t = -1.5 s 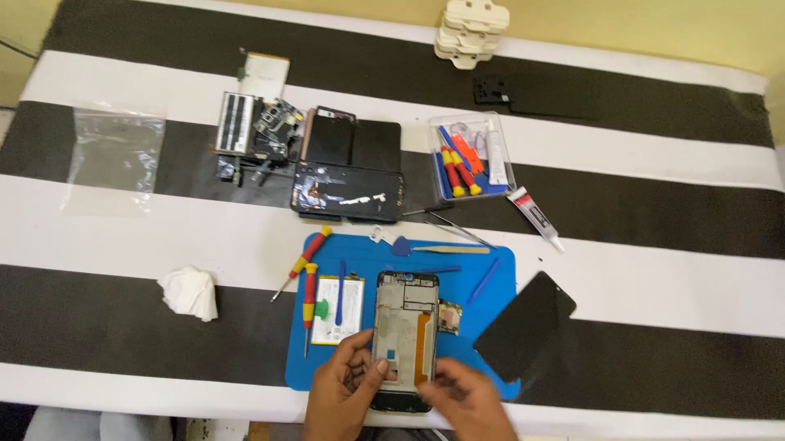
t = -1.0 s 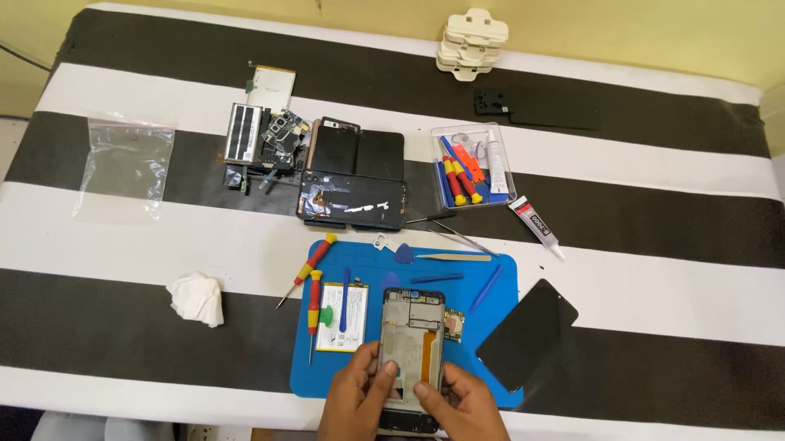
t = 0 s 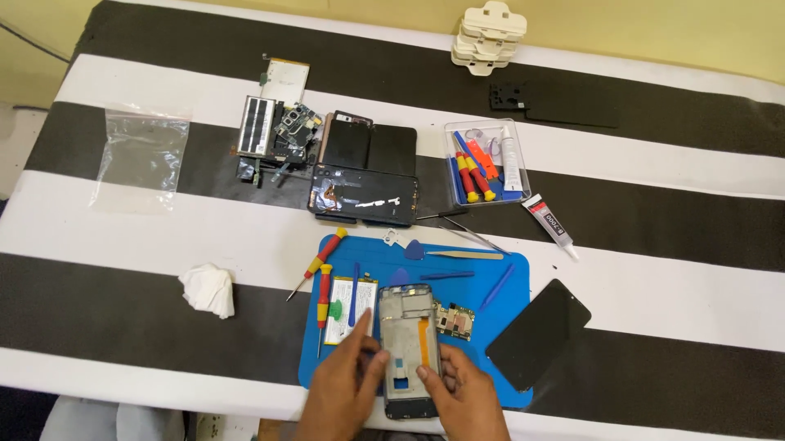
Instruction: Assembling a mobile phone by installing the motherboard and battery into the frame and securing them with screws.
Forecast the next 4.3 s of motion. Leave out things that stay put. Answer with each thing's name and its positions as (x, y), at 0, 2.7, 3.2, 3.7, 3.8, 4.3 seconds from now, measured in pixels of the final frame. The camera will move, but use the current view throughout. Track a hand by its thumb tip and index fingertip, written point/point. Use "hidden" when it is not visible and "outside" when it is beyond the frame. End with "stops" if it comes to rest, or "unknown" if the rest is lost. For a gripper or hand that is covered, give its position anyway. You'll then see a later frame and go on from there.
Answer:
left hand: (385, 352)/(369, 310) (373, 357)/(374, 334) stops

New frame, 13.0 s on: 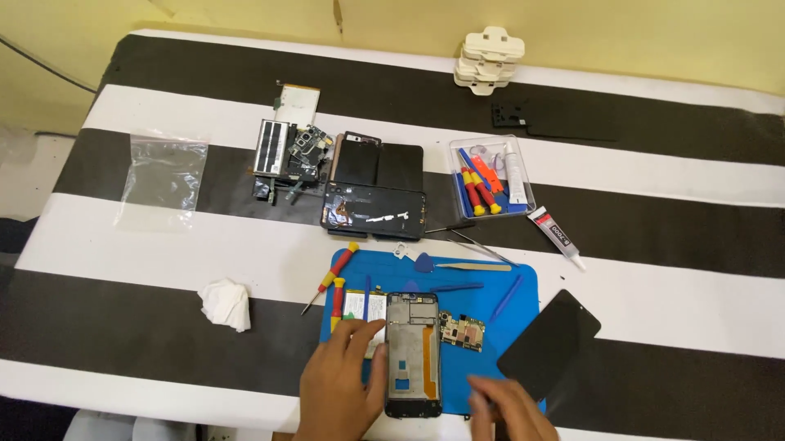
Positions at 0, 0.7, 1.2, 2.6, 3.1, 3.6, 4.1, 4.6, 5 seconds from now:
phone frame with orange flex cable: (412, 354) (411, 357) (420, 384) (412, 370) (413, 368) (414, 358) (417, 356) (416, 367) (416, 367)
thin black screwdriver: (453, 228) (453, 228) (453, 228) (453, 228) (451, 233) (457, 248) stops
thin silver metal tool: (483, 247) (483, 247) (483, 247) (462, 249) (479, 257) stops
left hand: (383, 351)/(380, 323) (391, 355)/(386, 329) (399, 370)/(387, 313) (440, 397)/(380, 348) (437, 393)/(388, 340) (438, 376)/(388, 332) (442, 379)/(399, 330) (279, 313)/(283, 303) (264, 317)/(274, 312)
right hand: (471, 398)/(469, 376) (424, 374)/(434, 386) (447, 363)/(434, 352) (466, 260)/(467, 243) (461, 235)/(460, 227) (559, 310)/(571, 287) (551, 309)/(554, 287) stops

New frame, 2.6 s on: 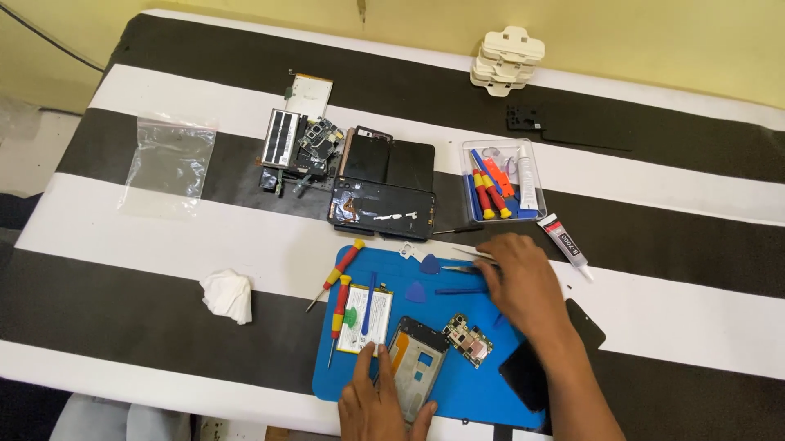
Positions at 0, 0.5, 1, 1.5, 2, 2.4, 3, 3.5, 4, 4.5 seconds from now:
red and yellow screwdriver: (339, 314) (339, 314) (339, 314) (339, 314) (339, 314) (339, 314) (343, 318) (331, 319) (335, 333) (479, 306)
thin black screwdriver: (460, 230) (461, 235) (467, 251) stops
thin silver metal tool: (476, 254) (495, 263) stops
left hand: (440, 399)/(382, 346) (437, 394)/(391, 339) (440, 378)/(391, 330) (444, 382)/(403, 329) (285, 307)/(289, 297) (269, 310)/(279, 305) (345, 345)/(328, 339) (320, 343)/(318, 330) (318, 367)/(327, 355) (435, 335)/(442, 335)
right hand: (476, 263)/(477, 246) (471, 238)/(470, 229) (566, 319)/(579, 296) (558, 317)/(562, 296) (563, 317)/(564, 298) (562, 317)/(564, 298) (563, 317)/(564, 300) (562, 317)/(563, 298) (575, 318)/(586, 300) (475, 306)/(504, 260)

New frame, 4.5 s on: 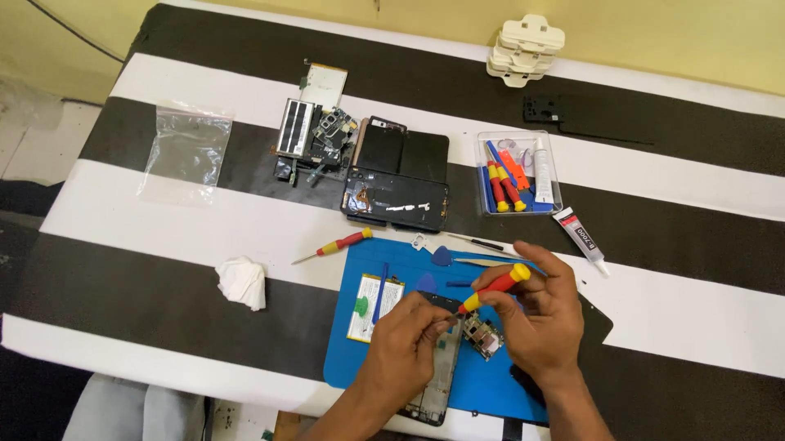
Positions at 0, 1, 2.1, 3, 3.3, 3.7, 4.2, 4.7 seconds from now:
red and yellow screwdriver: (491, 290) (484, 263) (474, 267) (477, 270) (478, 269) (475, 274) (455, 278) (447, 285)
left hand: (445, 320)/(451, 321) (424, 315)/(428, 296) stops
right hand: (485, 292)/(516, 247) (484, 249)/(510, 230) (467, 270)/(495, 244) (472, 268)/(502, 250) (472, 270)/(502, 249) (469, 275)/(500, 254) (448, 284)/(452, 262) (466, 296)/(440, 281)

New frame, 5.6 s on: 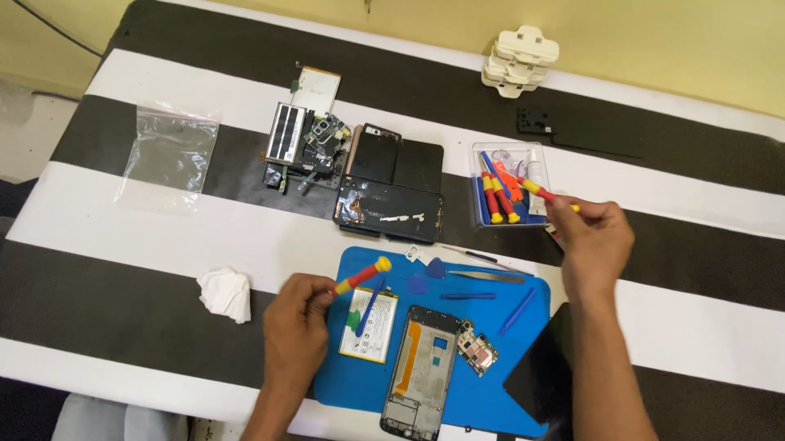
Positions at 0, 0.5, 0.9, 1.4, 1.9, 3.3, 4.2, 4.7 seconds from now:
red and yellow screwdriver: (541, 192) (483, 196) stops
red and yellow screwdriver: (357, 279) (410, 293) (503, 292) (492, 291) (494, 290) (479, 317) (490, 339) hidden
small phone motherboard: (476, 348) (476, 348) (476, 348) (476, 348) (476, 348) (476, 348) (467, 343) (477, 303)
left hand: (326, 294)/(334, 290) (381, 307)/(392, 302) (435, 338)/(444, 323) (432, 355)/(445, 329) (433, 353)/(445, 328) (442, 336)/(443, 309) (435, 401)/(402, 339) (452, 411)/(424, 358)
right hand: (560, 199)/(573, 209) (478, 303)/(477, 255) (494, 303)/(537, 260) (481, 303)/(508, 259) (482, 300)/(510, 258) (479, 320)/(487, 308) (465, 368)/(485, 312) (478, 333)/(483, 267)

